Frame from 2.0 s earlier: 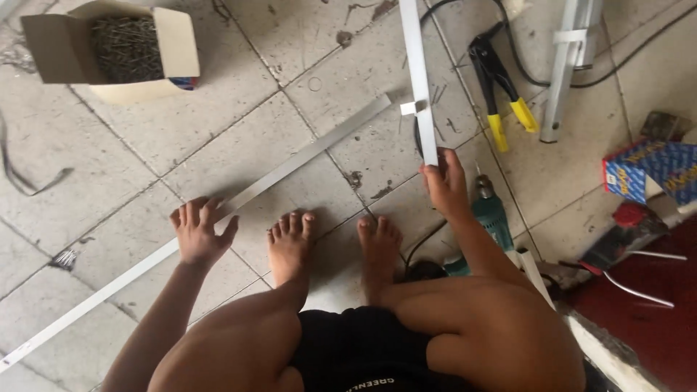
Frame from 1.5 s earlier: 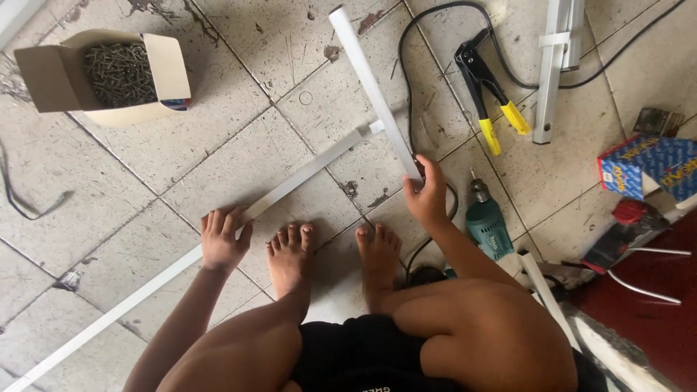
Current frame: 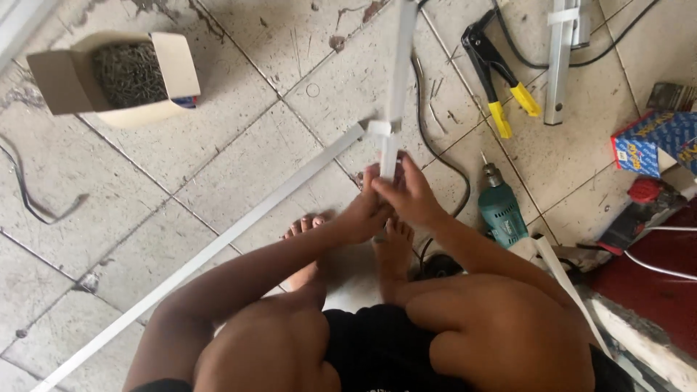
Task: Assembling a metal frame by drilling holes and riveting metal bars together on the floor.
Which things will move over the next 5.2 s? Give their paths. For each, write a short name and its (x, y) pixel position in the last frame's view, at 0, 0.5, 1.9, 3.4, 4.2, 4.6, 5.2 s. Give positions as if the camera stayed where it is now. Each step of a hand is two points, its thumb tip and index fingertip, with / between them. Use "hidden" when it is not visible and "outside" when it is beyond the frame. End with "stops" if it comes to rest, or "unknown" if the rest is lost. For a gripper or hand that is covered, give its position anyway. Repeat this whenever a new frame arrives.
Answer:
short aluminium bar with bracket: (392, 123) (375, 123) (375, 138) (371, 142) stops
long aluminium bar: (207, 256) (215, 256) (261, 240) (253, 258) (238, 287) stops
green electric drill: (502, 213) (502, 213) (502, 213) (428, 222) (405, 211) (398, 214) (393, 215)
left hand: (388, 209)/(380, 177) (318, 178)/(316, 160) (376, 162)/(388, 136) (371, 179)/(387, 146) (375, 176)/(385, 149) (370, 178)/(385, 148) (369, 175)/(383, 146)
right hand: (373, 195)/(377, 155) (390, 163)/(396, 127) (521, 230)/(549, 218) (468, 273)/(448, 215) (413, 273)/(402, 214) (414, 270)/(388, 214) (406, 270)/(384, 217)

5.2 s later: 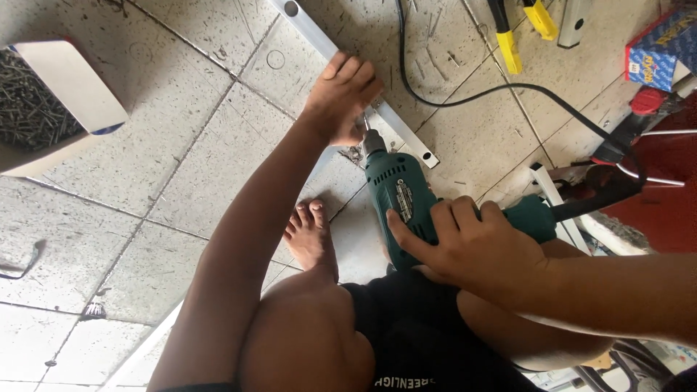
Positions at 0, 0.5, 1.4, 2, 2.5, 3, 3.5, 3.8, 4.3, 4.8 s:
short aluminium bar with bracket: (357, 84) (359, 82) (363, 87) (374, 85) stops
long aluminium bar: (240, 256) (240, 252) (232, 239) (215, 236) stops
green electric drill: (407, 207) (409, 207) (432, 226) (512, 128) (535, 145) stops
black rivet gun with yellow grips: (515, 11) (515, 11) (515, 11) (515, 11) (517, 1) (623, 6) (610, 122) (433, 212) (432, 198) (429, 203)
small silver rivet: hidden hidden hidden hidden hidden hidden hidden (263, 119) (319, 149) (332, 142)
left hand: (361, 123)/(374, 84) (361, 125)/(374, 80) (361, 122)/(377, 75) (4, 57)/outside (16, 102)/(8, 90) (10, 55)/outside outside (251, 125)/(237, 86) (288, 158)/(287, 152) (291, 144)/(289, 141)
right hand: (426, 257)/(396, 207) (415, 265)/(396, 203) (465, 235)/(420, 193) (505, 157)/(493, 144) (511, 52)/(542, 30) (571, 9)/outside (591, 98)/(603, 31) (423, 169)/(451, 173) (425, 149)/(450, 173) (426, 154)/(454, 178)

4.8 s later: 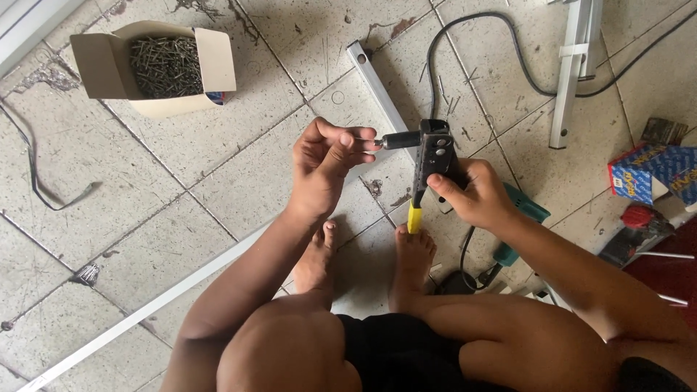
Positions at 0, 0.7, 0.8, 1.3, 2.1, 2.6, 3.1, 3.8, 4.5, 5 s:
long aluminium bar: (211, 268) (211, 268) (211, 268) (239, 244) (252, 239) (275, 229) stops
black rivet gun with yellow grips: (436, 167) (415, 177) (439, 168) (429, 175) (410, 166) (423, 162) (421, 179) (424, 191) stops
left hand: (348, 136)/(346, 137) (367, 137)/(365, 143) (378, 142)/(377, 149) (387, 170)/(416, 123) (396, 158)/(410, 135) (424, 191)/(413, 175) (405, 147)/(423, 171) (398, 149)/(420, 176) (395, 146)/(418, 170) (400, 139)/(421, 164)
right hand: (431, 175)/(449, 200) (430, 207)/(440, 198) (436, 204)/(444, 176) (425, 191)/(432, 178) (411, 187)/(425, 171) (418, 179)/(430, 179) (423, 224)/(434, 205) (438, 244)/(447, 220) (425, 239)/(434, 219) (430, 232)/(446, 228)

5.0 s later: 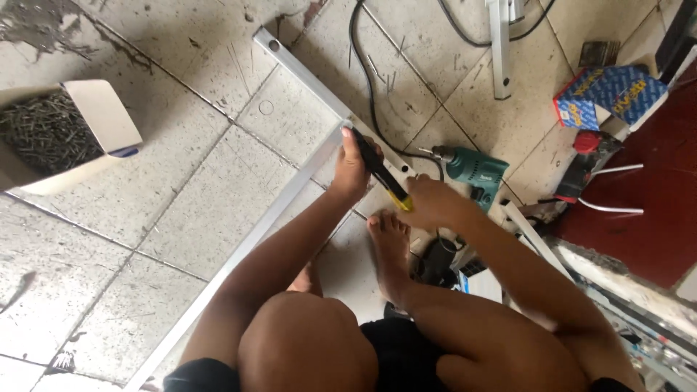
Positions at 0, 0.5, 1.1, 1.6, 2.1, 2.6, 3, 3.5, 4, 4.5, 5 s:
short aluminium bar with bracket: (342, 112) (342, 112) (342, 112) (342, 112) (292, 118) (166, 321) outside outside outside hidden hidden
long aluminium bar: (235, 258) (235, 258) (235, 258) (224, 265) (136, 368) outside outside outside outside hidden hidden
black rivet gun with yellow grips: (378, 169) (376, 154) (480, 109) (425, 44) (455, 74) stops
left hand: (339, 124)/(370, 143) (338, 112)/(374, 127) (432, 195)/(425, 132) (262, 229)/(239, 213) (162, 327)/(156, 331) outside outside outside outside outside (50, 297)/(27, 280)
right hand: (396, 212)/(412, 200) (388, 183)/(402, 184) (500, 157)/(500, 129) (426, 93)/(433, 63) (310, 157)/(298, 144) (180, 325)/(146, 330) outside (215, 328)/(223, 326) (217, 353)/(222, 348) (207, 272)/(192, 254) (435, 107)/(433, 96)

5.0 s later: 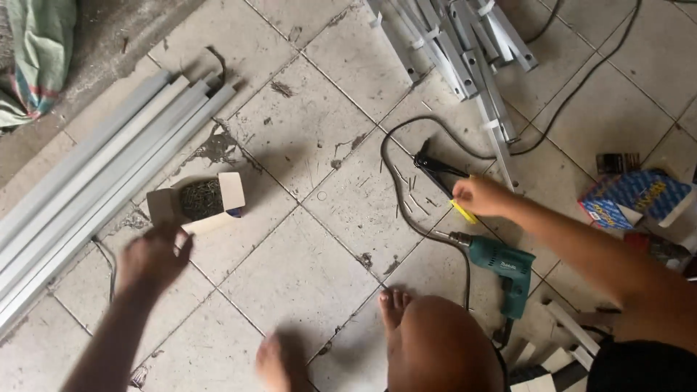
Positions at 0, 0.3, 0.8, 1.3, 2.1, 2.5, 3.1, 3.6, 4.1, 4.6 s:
short aluminium bar with bracket: hidden hidden (442, 7) (452, 82) (438, 122) (399, 161) (364, 201) (402, 139) (384, 168) (370, 188)
long aluminium bar: (65, 248) (65, 248) (106, 194) (145, 205) (195, 176) (257, 288) (201, 304) (247, 301) (248, 304) (238, 312)
left hand: (187, 232)/(184, 220) (139, 121)/(137, 109) (184, 164)/(166, 140) (194, 163)/(185, 152) (228, 172)/(204, 157) (299, 263)/(289, 255) (243, 271)/(234, 269) (297, 264)/(283, 262) (301, 268)/(285, 260) (289, 275)/(277, 273)
right hand: (456, 201)/(456, 195) (466, 112)/(471, 97) (457, 44)/(459, 39) (482, 133)/(482, 122) (466, 179)/(469, 167) (415, 208)/(423, 192) (404, 232)/(405, 217) (423, 182)/(432, 174) (415, 207)/(420, 199) (402, 227)/(407, 216)

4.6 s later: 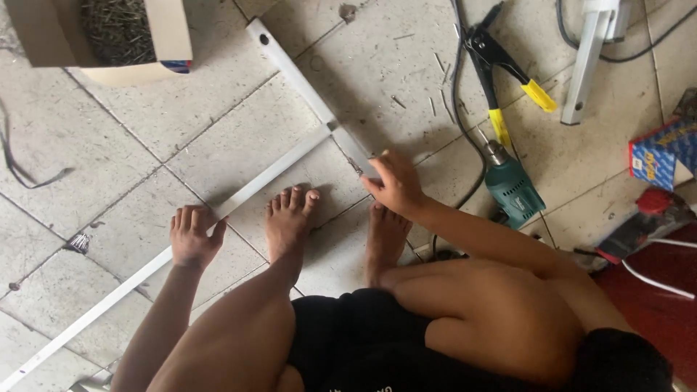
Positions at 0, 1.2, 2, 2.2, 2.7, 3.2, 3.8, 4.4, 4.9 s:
green electric drill: (513, 191) (513, 191) (513, 191) (513, 191) (513, 191) (513, 191) (513, 191) (509, 218) (523, 207)
short aluminium bar with bracket: (328, 118) (352, 68) (396, 88) (398, 97) (386, 88) (385, 93) (386, 99) stops
long aluminium bar: (169, 255) (180, 226) (199, 227) (208, 221) (221, 215) (226, 212) (245, 201) (243, 203) (242, 208)
left hand: (227, 216)/(209, 216) (243, 183)/(225, 173) (303, 166)/(291, 136) (340, 144)/(345, 97) (375, 134)/(400, 90) (380, 133)/(397, 96) (379, 130)/(403, 103) (383, 148)/(408, 98) (380, 138)/(399, 109)
right hand: (364, 174)/(372, 162) (388, 132)/(393, 117) (409, 138)/(411, 106) (411, 139)/(411, 109) (412, 145)/(411, 115) (411, 144)/(413, 121) (415, 145)/(419, 123) (510, 234)/(511, 234) (509, 232)/(522, 217)

